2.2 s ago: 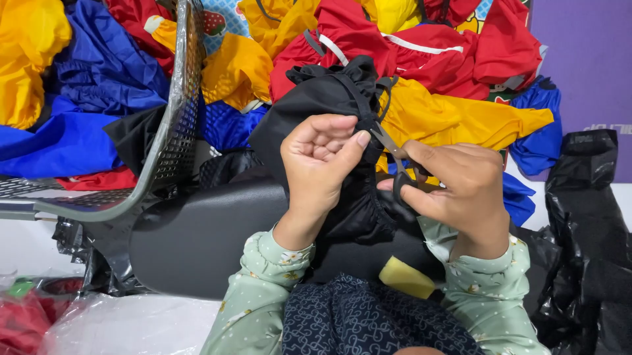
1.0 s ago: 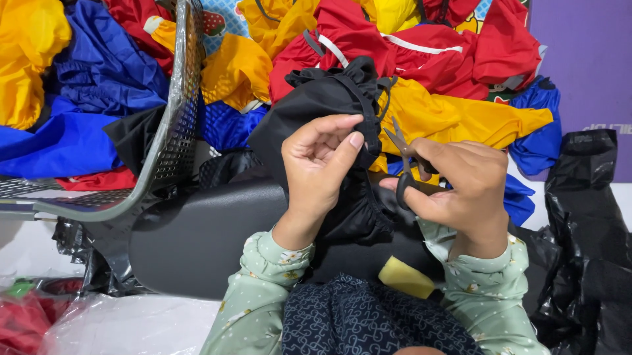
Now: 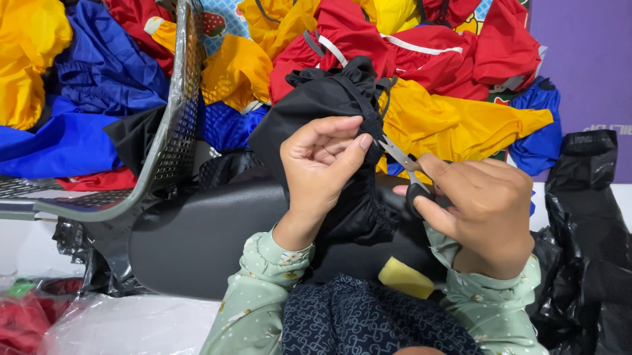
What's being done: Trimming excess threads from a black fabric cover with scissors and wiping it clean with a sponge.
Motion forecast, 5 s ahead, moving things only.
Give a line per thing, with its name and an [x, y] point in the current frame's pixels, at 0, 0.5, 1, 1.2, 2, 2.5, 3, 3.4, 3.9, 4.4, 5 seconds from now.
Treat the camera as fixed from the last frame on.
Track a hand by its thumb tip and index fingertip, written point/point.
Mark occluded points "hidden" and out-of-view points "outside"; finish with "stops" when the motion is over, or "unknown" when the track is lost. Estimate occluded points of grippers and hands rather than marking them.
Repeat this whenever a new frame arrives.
black fabric cover: [321, 113] [321, 116] [321, 116] [317, 113] [316, 113] [317, 114] [315, 116] [315, 115] [316, 115] [315, 118] [331, 124]
black-handled scissors: [411, 169] [409, 168] [407, 166] [405, 166] [408, 164] [409, 164] [407, 162] [406, 161] [411, 164] [411, 158] [461, 164]
left hand: [368, 141]/[356, 123] [369, 141]/[356, 125] [365, 138]/[352, 122] [366, 136]/[353, 121] [367, 135]/[355, 122] [365, 136]/[354, 123] [370, 137]/[358, 124] [368, 136]/[357, 123] [370, 138]/[358, 125] [376, 143]/[366, 131] [384, 157]/[395, 154]
right hand: [403, 182]/[427, 169] [413, 179]/[421, 165] [405, 180]/[418, 160] [402, 177]/[419, 169] [397, 181]/[419, 158] [394, 175]/[422, 169] [393, 176]/[421, 165] [390, 177]/[420, 161] [395, 171]/[427, 168] [396, 171]/[421, 153] [414, 159]/[442, 145]

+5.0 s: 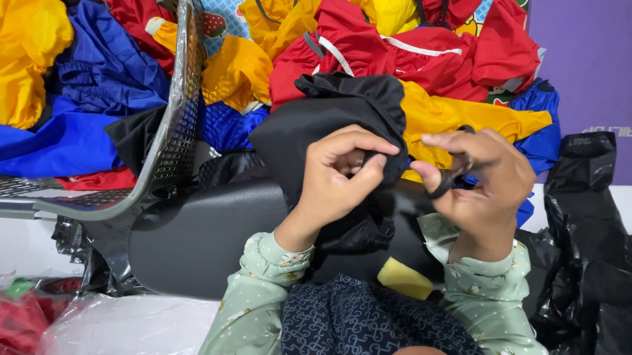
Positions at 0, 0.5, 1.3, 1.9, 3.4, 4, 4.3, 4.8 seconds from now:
black fabric cover: [331, 123] [347, 128] [360, 120] [384, 133] [401, 137] [458, 124] [457, 122] [449, 121]
black-handled scissors: [460, 164] [488, 164] [464, 174] [549, 178] [548, 159] [621, 144] [624, 128] [622, 113]
left hand: [383, 156]/[395, 153] [406, 191]/[406, 145] [384, 155]/[398, 144] [340, 154]/[352, 128] [316, 139]/[342, 111] [333, 128]/[322, 125] [341, 162]/[326, 135] [326, 135]/[330, 149]
right hand: [414, 159]/[441, 144] [445, 153]/[472, 142] [412, 181]/[435, 131] [485, 180]/[508, 159] [485, 135]/[515, 126] outside outside [604, 88]/[628, 84]

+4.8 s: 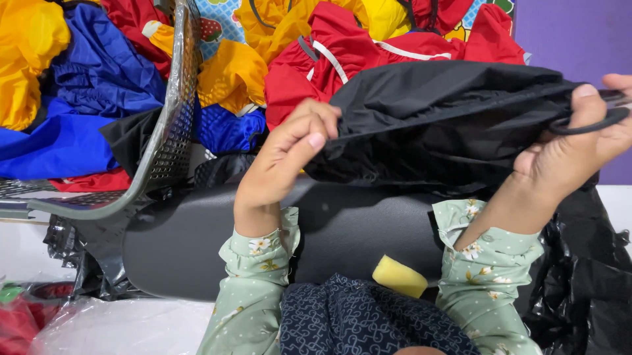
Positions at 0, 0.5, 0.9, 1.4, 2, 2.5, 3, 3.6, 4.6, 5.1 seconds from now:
black fabric cover: [439, 123] [435, 134] [435, 124] [399, 120] [424, 120] [398, 115] [390, 104] [393, 133] [345, 116] [329, 145]
black-handled scissors: [602, 114] [594, 112] [588, 109] [438, 152] [590, 139] [555, 129] [539, 161] [608, 147] [520, 93] [491, 122]
left hand: [322, 136]/[326, 150] [312, 127]/[315, 156] [340, 128]/[322, 141] [352, 132]/[368, 135] [331, 140]/[347, 122] [356, 130]/[375, 120] [372, 132]/[388, 118] [349, 157]/[349, 145] [348, 143]/[365, 117] [333, 115]/[344, 97]
right hand: [585, 92]/[607, 87] [572, 92]/[597, 88] [581, 80]/[631, 75] [393, 144]/[411, 116] [567, 109]/[611, 113] [508, 101]/[572, 81] [485, 133]/[505, 133] [603, 106]/[607, 121] [483, 94]/[514, 64] [446, 126]/[474, 92]

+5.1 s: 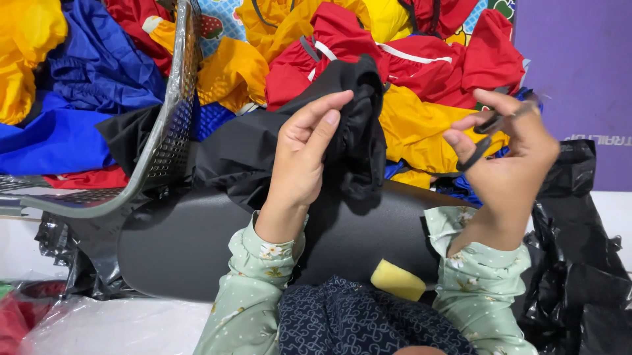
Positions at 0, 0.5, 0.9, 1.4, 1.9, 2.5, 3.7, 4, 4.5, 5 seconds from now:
black fabric cover: [331, 143] [297, 132] [302, 128] [298, 125] [301, 127] [305, 126] stops
black-handled scissors: [494, 123] [426, 142] [415, 163] [400, 165] [397, 164] [402, 164] [404, 169] stops
left hand: [336, 114]/[347, 96] [359, 125]/[372, 102] [364, 136]/[368, 104] [363, 143]/[355, 104] [368, 145]/[359, 107] [369, 145]/[362, 111] [372, 153]/[375, 121] [373, 153]/[376, 122] [374, 154]/[370, 110] [373, 151]/[370, 109]
right hand: [448, 126]/[477, 93] [399, 148]/[416, 121] [400, 159]/[417, 149] [403, 162]/[405, 157] [397, 170]/[397, 152] [408, 170]/[406, 155] [397, 175]/[411, 160] [407, 172]/[417, 160] [393, 181]/[415, 161] [400, 175]/[417, 162]

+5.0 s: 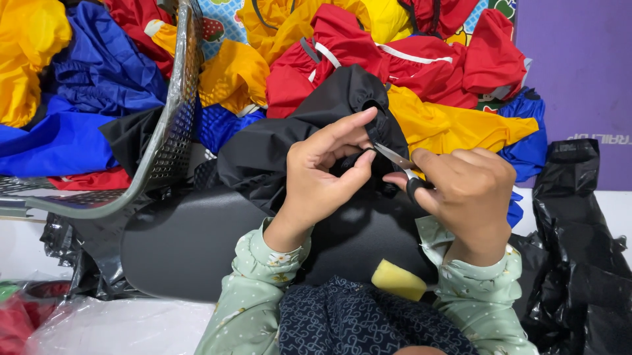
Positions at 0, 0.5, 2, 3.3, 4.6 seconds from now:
black fabric cover: [306, 130] [305, 128] [314, 322] [341, 282] [344, 267]
black-handled scissors: [408, 169] [440, 160] hidden hidden hidden
yellow sponge: [399, 281] [399, 281] [399, 281] [462, 314] [511, 280]
left hand: [373, 153]/[369, 111] [367, 153]/[363, 111] [331, 295]/[326, 294] outside/[226, 340] [208, 293]/[201, 262]
right hand: [400, 176]/[417, 163] [398, 166]/[433, 151] [462, 291]/[464, 294] outside/[479, 337] [501, 285]/[497, 289]

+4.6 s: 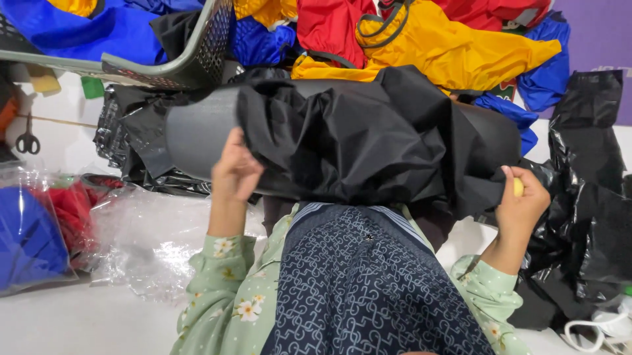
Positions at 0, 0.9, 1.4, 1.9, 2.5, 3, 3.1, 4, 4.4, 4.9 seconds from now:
black fabric cover: [365, 143] [353, 119] [360, 119] [359, 121] [356, 132] [383, 128] [385, 129] [407, 144] [392, 133] [382, 136]
yellow sponge: [517, 186] [542, 165] [553, 156] hidden hidden [440, 216] [440, 212] [564, 185] outside [583, 126]
left hand: [248, 155]/[242, 130] [159, 136]/[161, 144] [166, 112]/[166, 111] [187, 146]/[186, 147] [182, 157]/[191, 163] [317, 189]/[311, 161] [323, 184]/[323, 165] [394, 167]/[405, 132] [380, 144]/[387, 139] [391, 171]/[393, 145]
right hand: [507, 168]/[503, 174] [531, 129]/[528, 148] [544, 149]/[544, 151] [531, 157]/[533, 169] [511, 186]/[504, 188] [409, 209]/[416, 194] [412, 204]/[412, 188] [459, 181]/[464, 167] [561, 172]/[609, 158] [530, 140]/[538, 125]

